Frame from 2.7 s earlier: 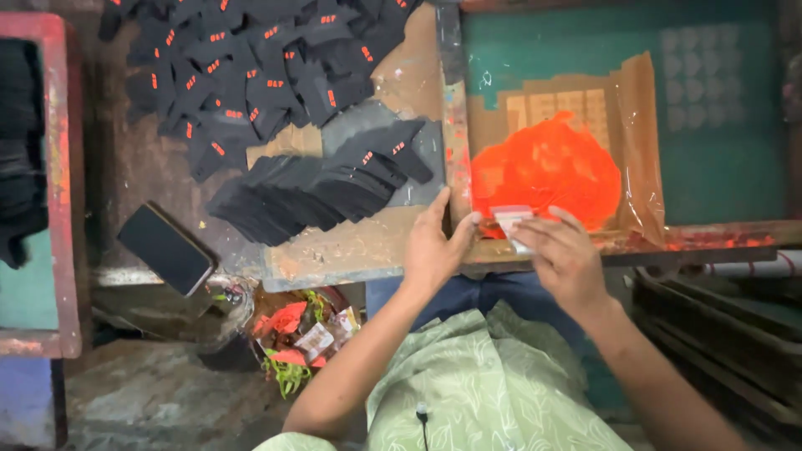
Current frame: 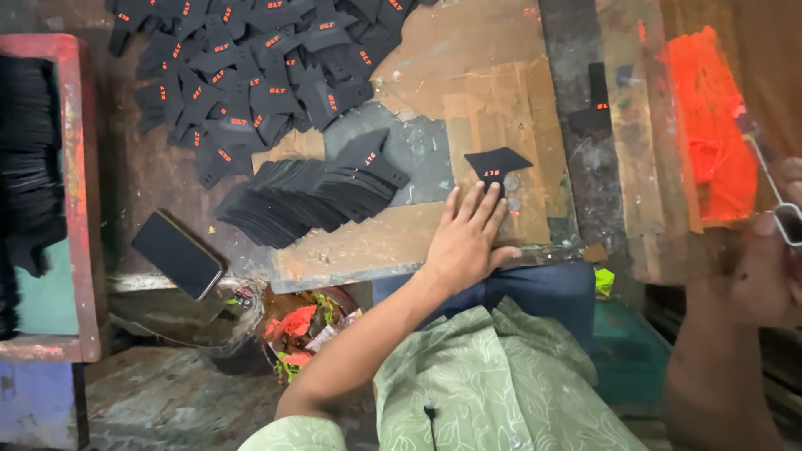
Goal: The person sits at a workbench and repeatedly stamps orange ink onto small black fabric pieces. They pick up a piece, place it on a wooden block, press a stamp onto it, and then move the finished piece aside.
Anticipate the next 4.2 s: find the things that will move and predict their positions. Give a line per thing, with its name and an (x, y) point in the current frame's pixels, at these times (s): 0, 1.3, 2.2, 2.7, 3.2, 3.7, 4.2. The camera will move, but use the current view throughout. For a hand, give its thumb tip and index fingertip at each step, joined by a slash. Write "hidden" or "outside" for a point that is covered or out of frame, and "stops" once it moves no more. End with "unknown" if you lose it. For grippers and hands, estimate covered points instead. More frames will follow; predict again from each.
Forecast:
wooden printing screen with orange ink: (727, 132) (597, 111) hidden hidden hidden (712, 135) (621, 116)
small white-handled squeegee: (772, 185) (484, 215) hidden hidden hidden (751, 183) (520, 201)
black fabric piece with orange logo: (496, 169) hidden (421, 38) hidden hidden hidden hidden
black fabric piece with orange logo: (368, 157) (368, 157) (407, 163) (428, 167) (494, 170) (491, 167) hidden
left hand: (519, 254)/(502, 199) (459, 212)/(431, 186) (396, 64)/(387, 55) (481, 231)/(440, 187) (510, 267)/(504, 210) (510, 255)/(499, 199) (469, 208)/(454, 169)
right hand: (792, 203)/(789, 190) (501, 244)/(481, 221) unknown

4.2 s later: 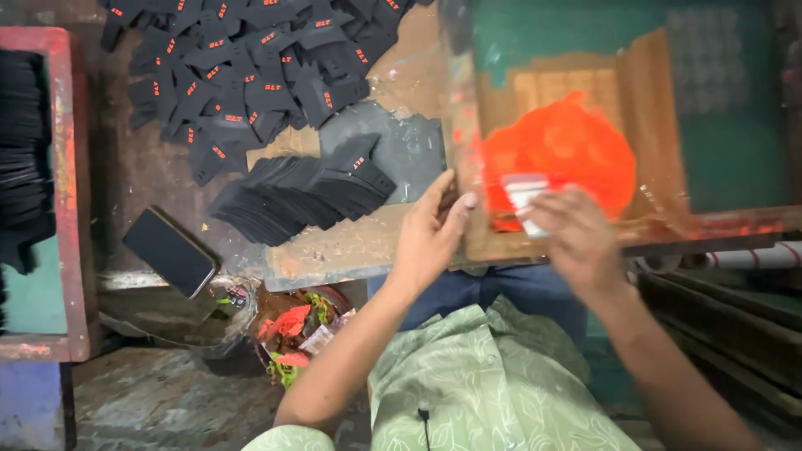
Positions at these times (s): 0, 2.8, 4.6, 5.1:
black fabric piece with orange logo: (357, 160) (504, 165) (452, 144) hidden
black fabric piece with orange logo: hidden (403, 143) hidden (463, 158)
left hand: (478, 210)/(461, 171) (528, 269)/(512, 206) (413, 138)/(408, 127) (500, 225)/(466, 177)

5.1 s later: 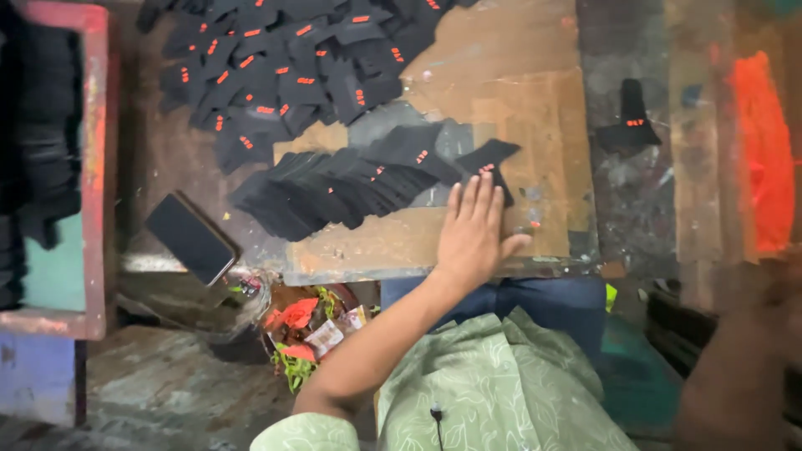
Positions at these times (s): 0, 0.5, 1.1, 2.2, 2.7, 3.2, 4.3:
wooden printing screen with orange ink: hidden (772, 156) (648, 140) hidden hidden (777, 157) (639, 130)
small white-handled squeegee: hidden outside (520, 198) hidden hidden outside (515, 218)
black fabric piece with orange logo: (489, 164) (529, 173) hidden (484, 130) hidden hidden hidden
black fabric piece with orange logo: (421, 153) (421, 153) (421, 153) hidden (472, 159) (527, 171) hidden
left hand: (522, 234)/(491, 183) (547, 267)/(537, 203) (489, 226)/(460, 192) (450, 115)/(450, 114) (521, 229)/(486, 182) (545, 259)/(535, 199) (484, 220)/(463, 190)

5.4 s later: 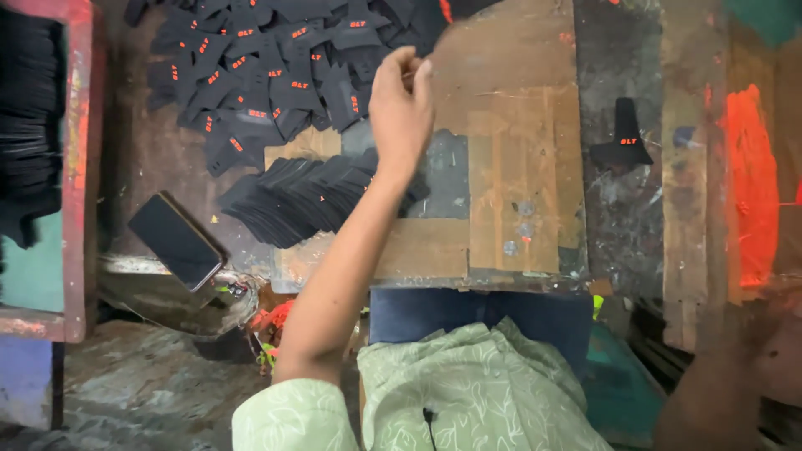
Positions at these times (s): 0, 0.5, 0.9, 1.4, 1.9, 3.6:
wooden printing screen with orange ink: hidden (749, 158) (757, 167) (636, 133) (629, 133) hidden
small white-handled squeegee: hidden (799, 152) outside (521, 231) (506, 224) hidden
black fabric piece with orange logo: hidden (496, 157) (520, 175) hidden hidden hidden
black fabric piece with orange logo: hidden (387, 153) (387, 153) (387, 153) (387, 153) (519, 173)
left hand: (427, 68)/(414, 56) (526, 241)/(505, 189) (541, 290)/(533, 226) (483, 214)/(453, 184) (478, 220)/(452, 186) (537, 279)/(530, 217)

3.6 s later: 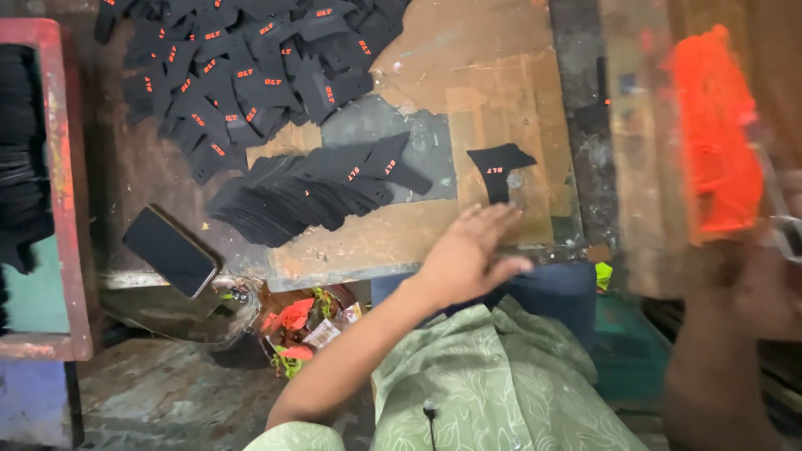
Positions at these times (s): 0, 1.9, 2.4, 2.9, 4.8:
black fabric piece with orange logo: (499, 165) (474, 15) hidden hidden hidden
black fabric piece with orange logo: (390, 164) hidden (426, 158) (501, 158) (433, 123)
left hand: (525, 273)/(514, 210) (447, 44)/(437, 43) (479, 218)/(442, 177) (529, 269)/(515, 205) (400, 119)/(398, 110)

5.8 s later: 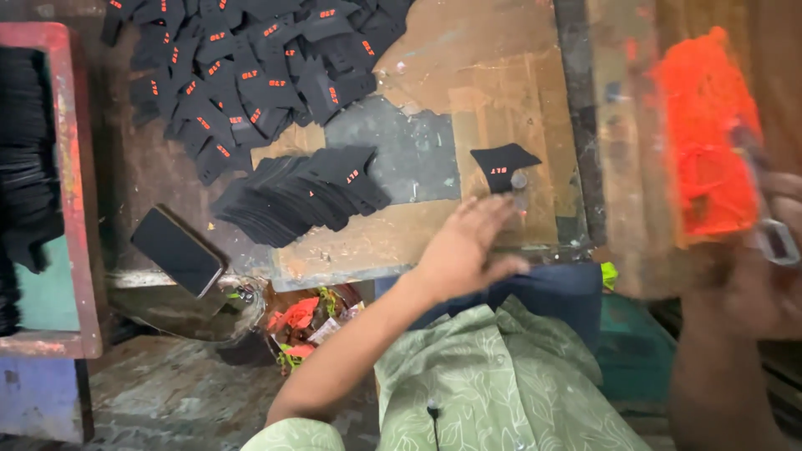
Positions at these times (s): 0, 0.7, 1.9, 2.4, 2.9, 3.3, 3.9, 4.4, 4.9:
wooden printing screen with orange ink: (721, 138) (616, 118) hidden hidden (732, 151) (736, 145) (616, 118) (615, 117) (607, 117)
small white-handled squeegee: (764, 200) (495, 191) hidden hidden (778, 201) (779, 190) (528, 200) (506, 213) (497, 214)
black fabric piece with orange logo: (351, 172) (351, 172) (351, 172) (469, 163) (497, 161) (505, 167) hidden hidden hidden
left hand: (523, 283)/(517, 211) (468, 221)/(438, 188) (335, 86)/(308, 72) (507, 243)/(475, 189) (533, 251)/(515, 192) (527, 283)/(517, 213) (470, 212)/(449, 190) (470, 220)/(440, 190) (469, 220)/(441, 187)
right hand: (729, 212)/(737, 196) (512, 216)/(490, 201) unknown

